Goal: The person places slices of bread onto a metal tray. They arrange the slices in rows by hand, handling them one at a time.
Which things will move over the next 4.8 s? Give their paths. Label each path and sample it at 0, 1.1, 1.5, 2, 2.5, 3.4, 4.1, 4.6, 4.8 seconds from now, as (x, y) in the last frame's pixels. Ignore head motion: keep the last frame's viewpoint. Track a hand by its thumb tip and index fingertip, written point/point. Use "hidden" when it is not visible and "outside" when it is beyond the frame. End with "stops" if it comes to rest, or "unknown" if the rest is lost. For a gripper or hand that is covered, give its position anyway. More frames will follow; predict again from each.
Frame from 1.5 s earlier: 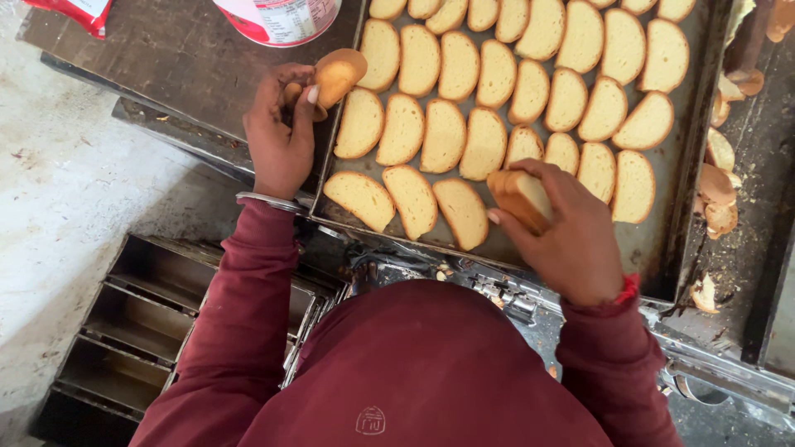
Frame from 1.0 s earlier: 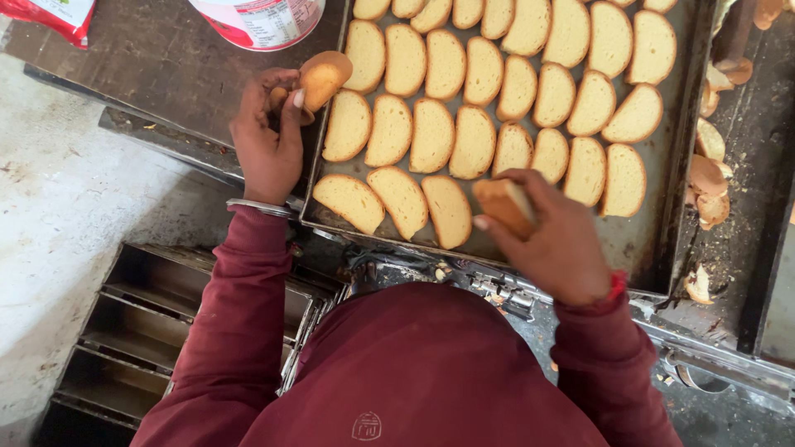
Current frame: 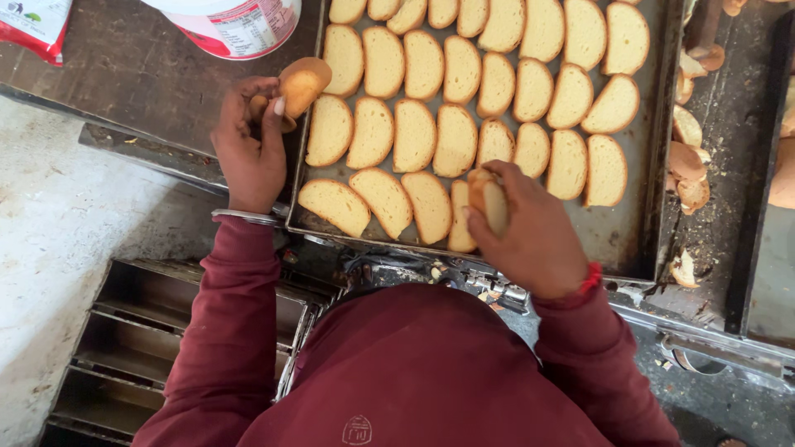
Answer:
bread slice: (482, 202) (509, 215) stops
bread slice: (494, 205) (552, 224) (551, 230) (544, 223) stops
bread slice with browned back: (302, 86) (298, 87) (295, 89) (289, 77) (534, 212) (585, 232) (579, 227) stops
brown crust scrap: (263, 110) (265, 110) (262, 113) (254, 107) (264, 96) (280, 79) (285, 92) stops
left hand: (277, 99)/(272, 84) (276, 98)/(270, 85) (275, 100)/(268, 91) (273, 95)/(267, 85) (486, 222)/(503, 195) (295, 79)/(284, 56) (343, 124)/(333, 100) (399, 161)/(372, 122) (382, 159)/(365, 124)
right hand: (466, 210)/(489, 164) (548, 203)/(588, 192) (558, 254)/(558, 220) (566, 242)/(572, 215) (558, 221)/(562, 192) (602, 225)/(634, 160) (760, 264)/(778, 250) outside outside

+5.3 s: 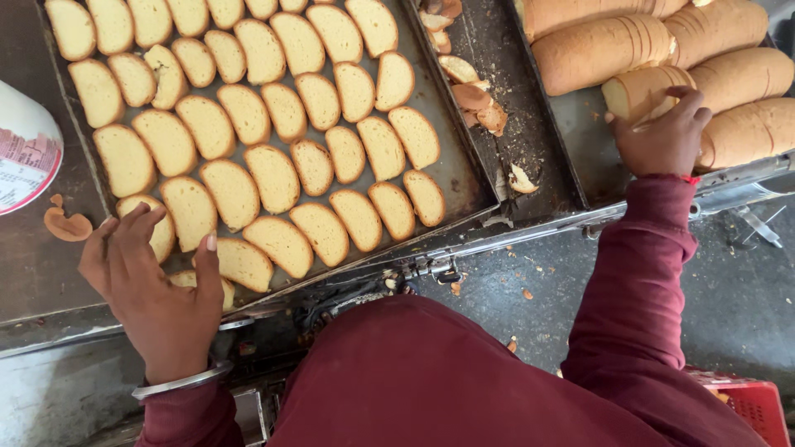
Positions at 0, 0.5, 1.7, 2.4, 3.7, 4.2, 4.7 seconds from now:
stack of bread slices: (634, 97) (631, 99) (434, 158) (441, 144) (623, 143) (620, 127) (633, 106)
bread slice: hidden hidden (459, 155) (439, 185) (449, 174) stops
left hand: (208, 238)/(160, 219) (211, 238)/(163, 224) (214, 253)/(169, 218) (205, 261)/(159, 227) (199, 240)/(155, 219) stops
right hand: (614, 123)/(675, 96) (636, 115)/(688, 94) (470, 151)/(492, 143) (446, 173)/(469, 110) (662, 129)/(654, 152) (600, 145)/(649, 121) (627, 131)/(671, 118)

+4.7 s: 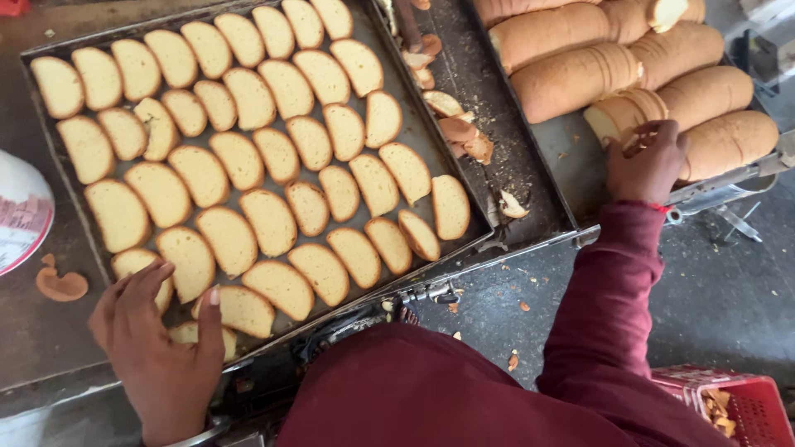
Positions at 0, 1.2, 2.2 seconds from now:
metal baking tray: (255, 161) (255, 161) (269, 222)
bread slice: (319, 273) (319, 273) (291, 363)
bread slice: (355, 257) (355, 257) (339, 361)
bread slice: (389, 246) (389, 246) (385, 366)
bread slice with browned back: (419, 235) (419, 235) (423, 365)
stack of bread slices: (615, 120) (583, 126) hidden
bread slice: (450, 206) (450, 206) (472, 354)
left hand: (211, 293)/(166, 274) (141, 334)/(124, 326) (71, 378)/(48, 322)
right hand: (611, 142)/(650, 128) (455, 159)/(459, 155) (496, 330)/(509, 320)

